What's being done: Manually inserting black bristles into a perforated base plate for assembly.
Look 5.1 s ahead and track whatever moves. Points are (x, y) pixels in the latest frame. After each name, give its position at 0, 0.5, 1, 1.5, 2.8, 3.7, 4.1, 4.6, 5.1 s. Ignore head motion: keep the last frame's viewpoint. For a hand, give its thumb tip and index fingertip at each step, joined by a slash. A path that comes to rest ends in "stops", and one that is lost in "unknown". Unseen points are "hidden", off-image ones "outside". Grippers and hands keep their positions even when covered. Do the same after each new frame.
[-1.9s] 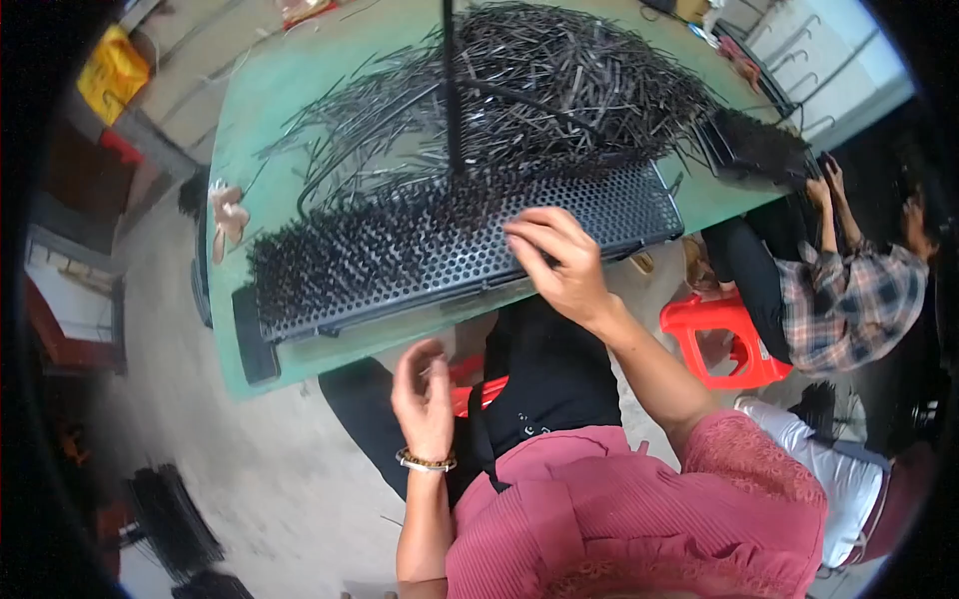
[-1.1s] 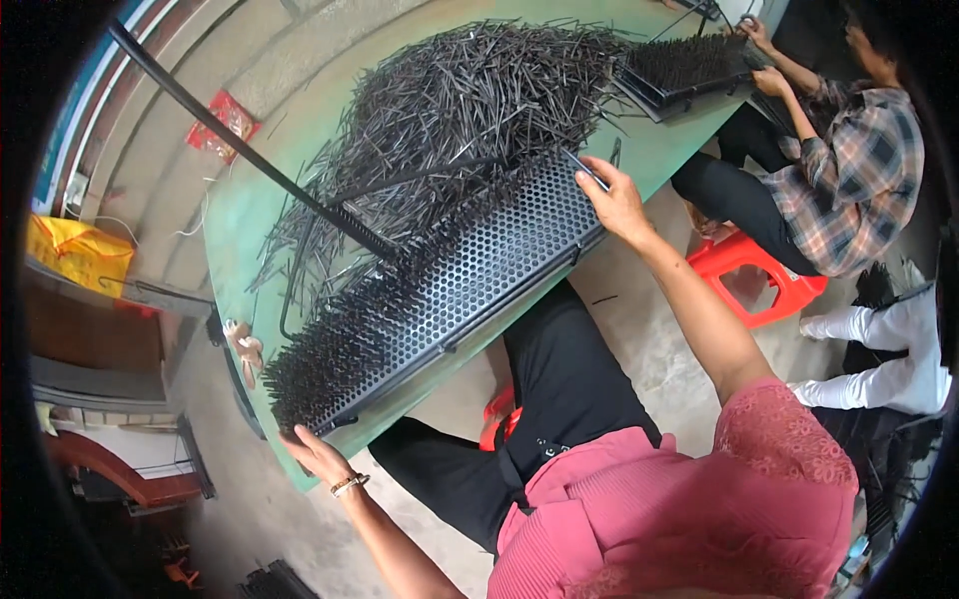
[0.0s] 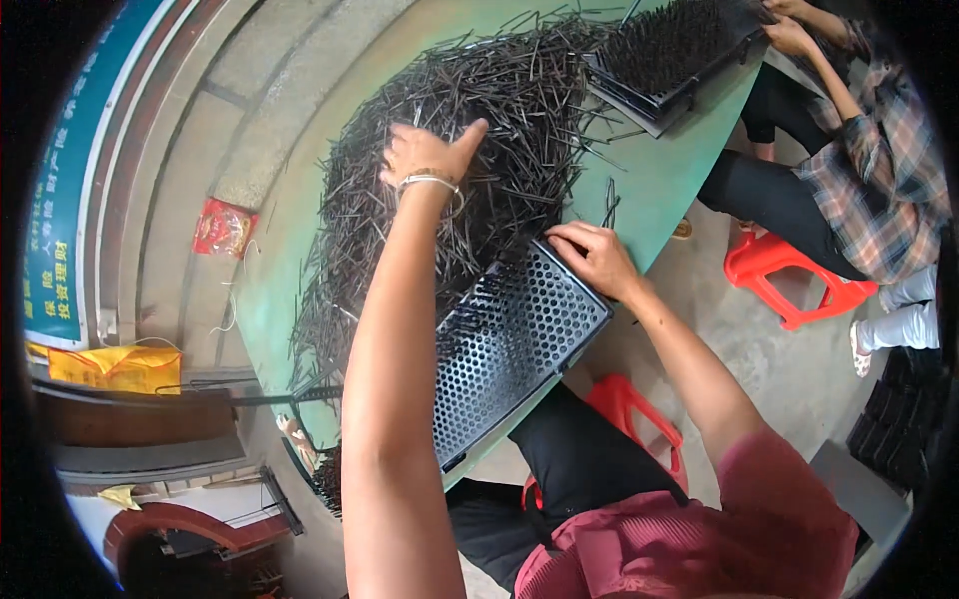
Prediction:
bundle of black bristles: hidden hidden (392, 156) (316, 160) (291, 208) (311, 214) (355, 232) (346, 247) (352, 385)
left hand: (485, 131)/(391, 130) (408, 153)/(367, 165) (411, 153)/(380, 166) (329, 143)/(329, 151) (280, 183)/(283, 182) (301, 184)/(308, 180) (364, 212)/(376, 215) (331, 235)/(344, 235) (374, 381)/(383, 369)
right hand: (557, 242)/(555, 234) (560, 248)/(559, 238) (559, 247)/(558, 239) (564, 245)/(561, 237) (568, 212)/(561, 198) (366, 155)/(376, 170) (324, 156)/(326, 190) (336, 175)/(367, 141) (398, 390)/(393, 379)

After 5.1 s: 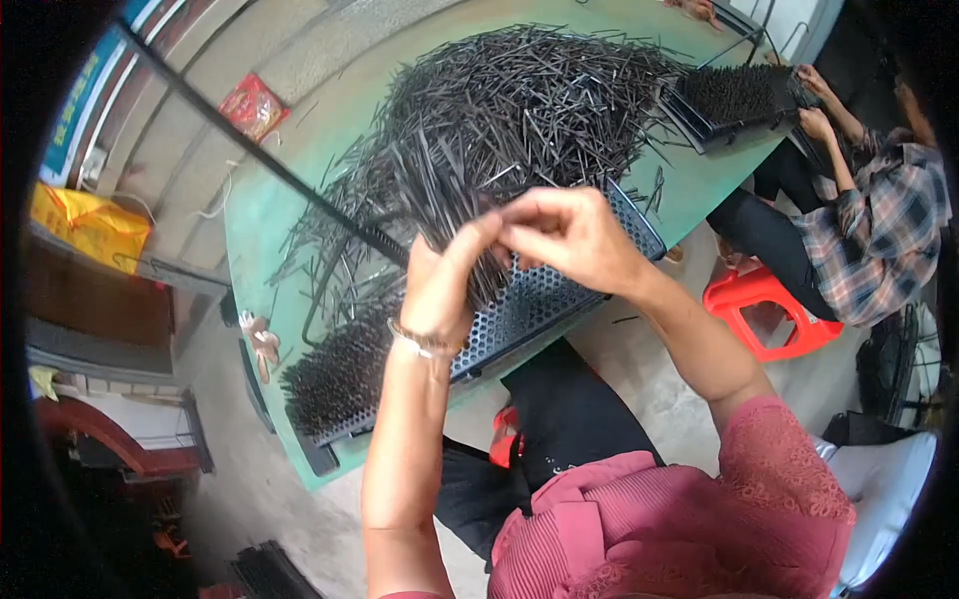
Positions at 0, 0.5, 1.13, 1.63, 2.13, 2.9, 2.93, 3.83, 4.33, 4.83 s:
bundle of black bristles: (453, 222) (518, 429) (500, 422) (492, 408) (493, 410) (496, 412) (497, 412) (501, 414) (510, 404) (505, 400)
left hand: (489, 218)/(492, 216) (544, 446)/(547, 418) (527, 434)/(523, 394) (504, 403)/(518, 395) (507, 406)/(511, 391) (512, 408)/(516, 394) (513, 408)/(516, 394) (524, 413)/(528, 397) (528, 401)/(533, 382) (519, 396)/(525, 376)
right hand: (511, 234)/(500, 229) (495, 369)/(494, 378) (483, 284)/(476, 281) (460, 282)/(455, 274) (463, 281)/(458, 276) (463, 309)/(451, 296) (463, 310)/(449, 299) (470, 364)/(468, 349) (488, 262)/(482, 251) (470, 293)/(469, 282)

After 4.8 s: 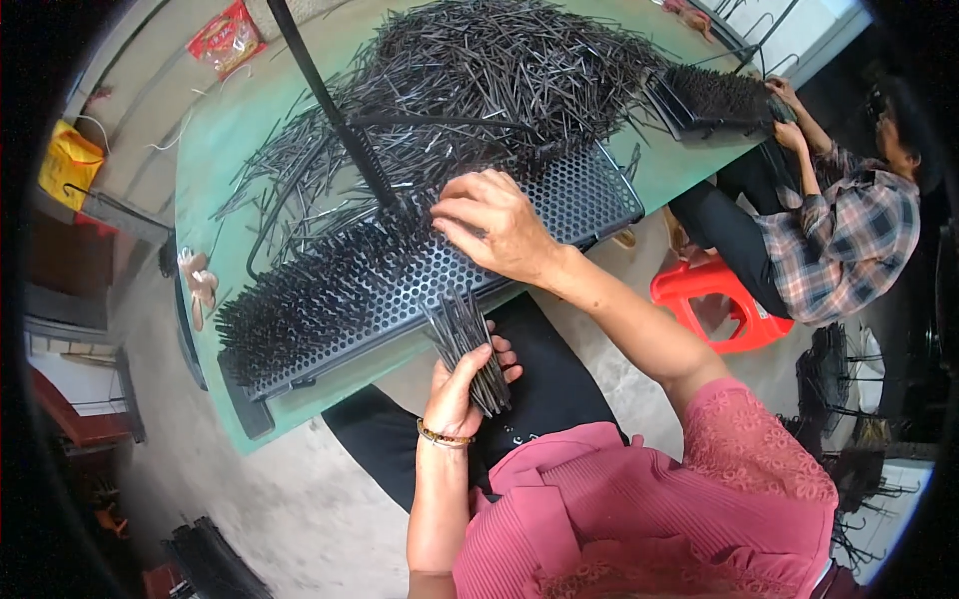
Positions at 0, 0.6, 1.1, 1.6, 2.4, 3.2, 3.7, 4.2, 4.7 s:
bundle of black bristles: (469, 352) (462, 349) (469, 340) (468, 346) (468, 350) (463, 366) (453, 377) (450, 383) (452, 386)
left hand: (486, 346)/(490, 327) (482, 337)/(483, 318) (492, 334)/(495, 325) (488, 340)/(491, 327) (487, 343)/(492, 333) (492, 367)/(494, 352) (475, 373)/(477, 362) stops
right hand: (446, 225)/(446, 212) (463, 295)/(461, 290) (469, 182)/(463, 172) (454, 220)/(452, 208) (441, 210)/(453, 199) (456, 304)/(450, 305) (391, 244)/(384, 234) (374, 270)/(362, 256) (378, 271)/(365, 258)

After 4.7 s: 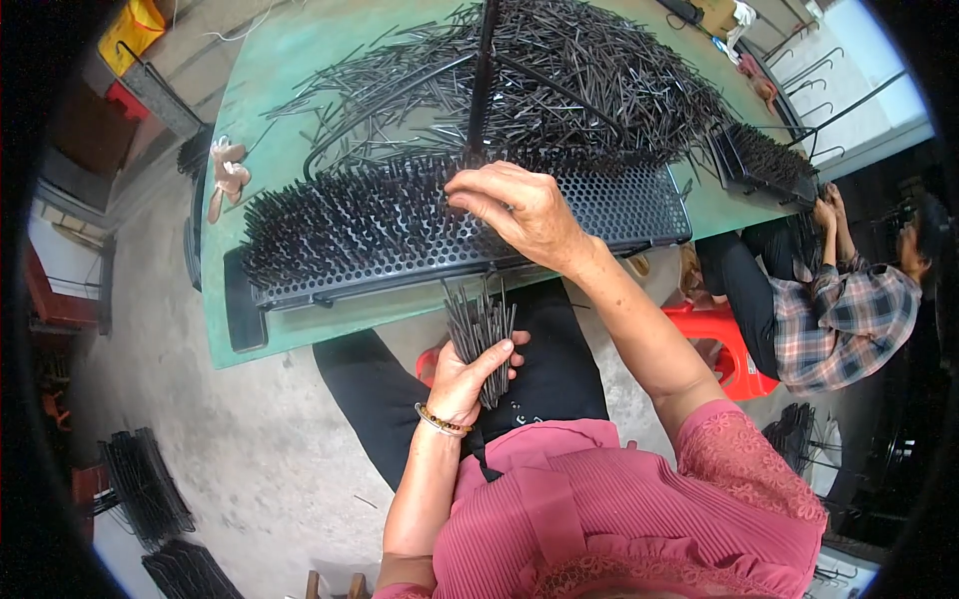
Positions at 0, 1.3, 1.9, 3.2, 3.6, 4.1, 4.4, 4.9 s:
bundle of black bristles: (482, 344) (477, 345) (492, 313) (500, 330) (486, 331) (476, 332) stops
left hand: (509, 343)/(511, 328) (500, 343)/(503, 330) (519, 306)/(522, 297) (525, 340)/(516, 314) (512, 331)/(514, 321) (500, 331)/(500, 315) stops
right hand: (463, 202)/(455, 186) (455, 226)/(450, 203) (534, 175)/(525, 161) (488, 249)/(482, 253) (491, 190)/(484, 173) (476, 220)/(470, 200) (468, 229)/(467, 208) (500, 284)/(495, 283)

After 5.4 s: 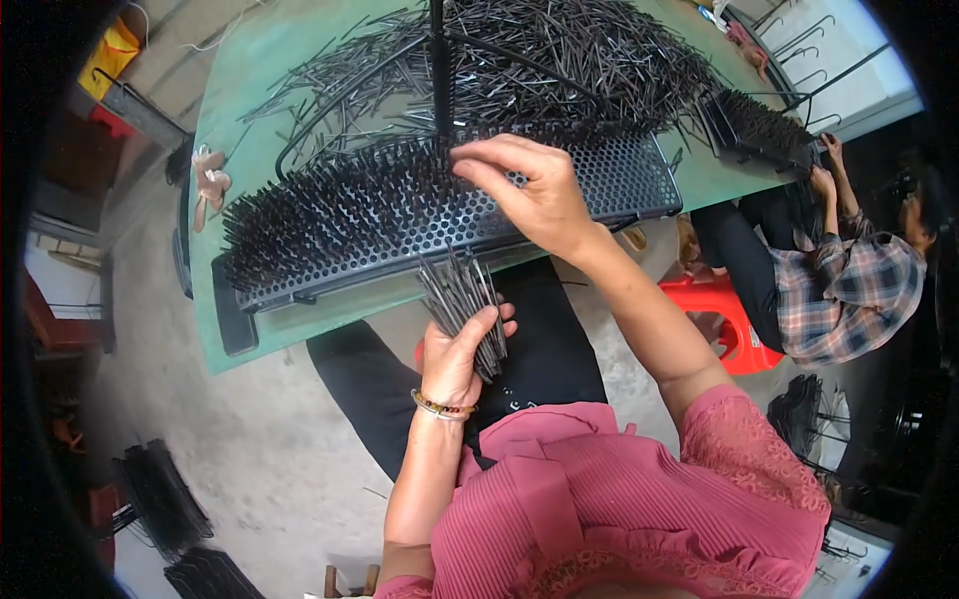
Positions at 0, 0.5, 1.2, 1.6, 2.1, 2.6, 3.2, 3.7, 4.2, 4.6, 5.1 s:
bundle of black bristles: (469, 314) (459, 320) (461, 318) (463, 323) (465, 325) (468, 327) (457, 325) (446, 326) (428, 333) (440, 340) (446, 343)
left hand: (491, 309)/(492, 299) (484, 313)/(478, 299) (483, 309)/(480, 294) (488, 317)/(486, 302) (488, 320)/(488, 301) (492, 320)/(493, 301) (471, 313)/(480, 299) (459, 315)/(463, 299) (451, 320)/(453, 305) (463, 333)/(464, 318) (467, 339)/(472, 320)
right hand: (468, 171)/(460, 153) (440, 205)/(436, 188) (485, 186)/(479, 169) (472, 161)/(469, 147) (465, 198)/(456, 170) (460, 203)/(452, 184) (454, 204)/(453, 185) (452, 282)/(457, 281) (452, 268)/(447, 265) (417, 196)/(410, 184) (424, 190)/(414, 179)

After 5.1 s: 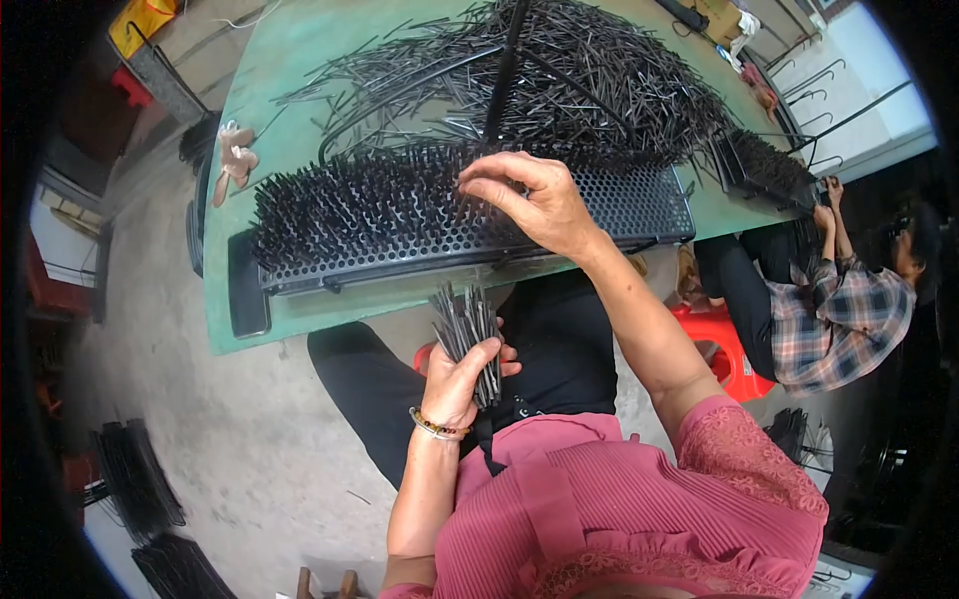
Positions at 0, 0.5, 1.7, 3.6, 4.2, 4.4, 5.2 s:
bundle of black bristles: (472, 343) hidden (475, 343) (498, 348) stops
right hand: (476, 191)/(466, 179) (477, 189)/(468, 177) (461, 217)/(448, 197) (490, 298)/(484, 287) (491, 297)/(483, 291) (503, 272)/(491, 270) (509, 185)/(511, 170)

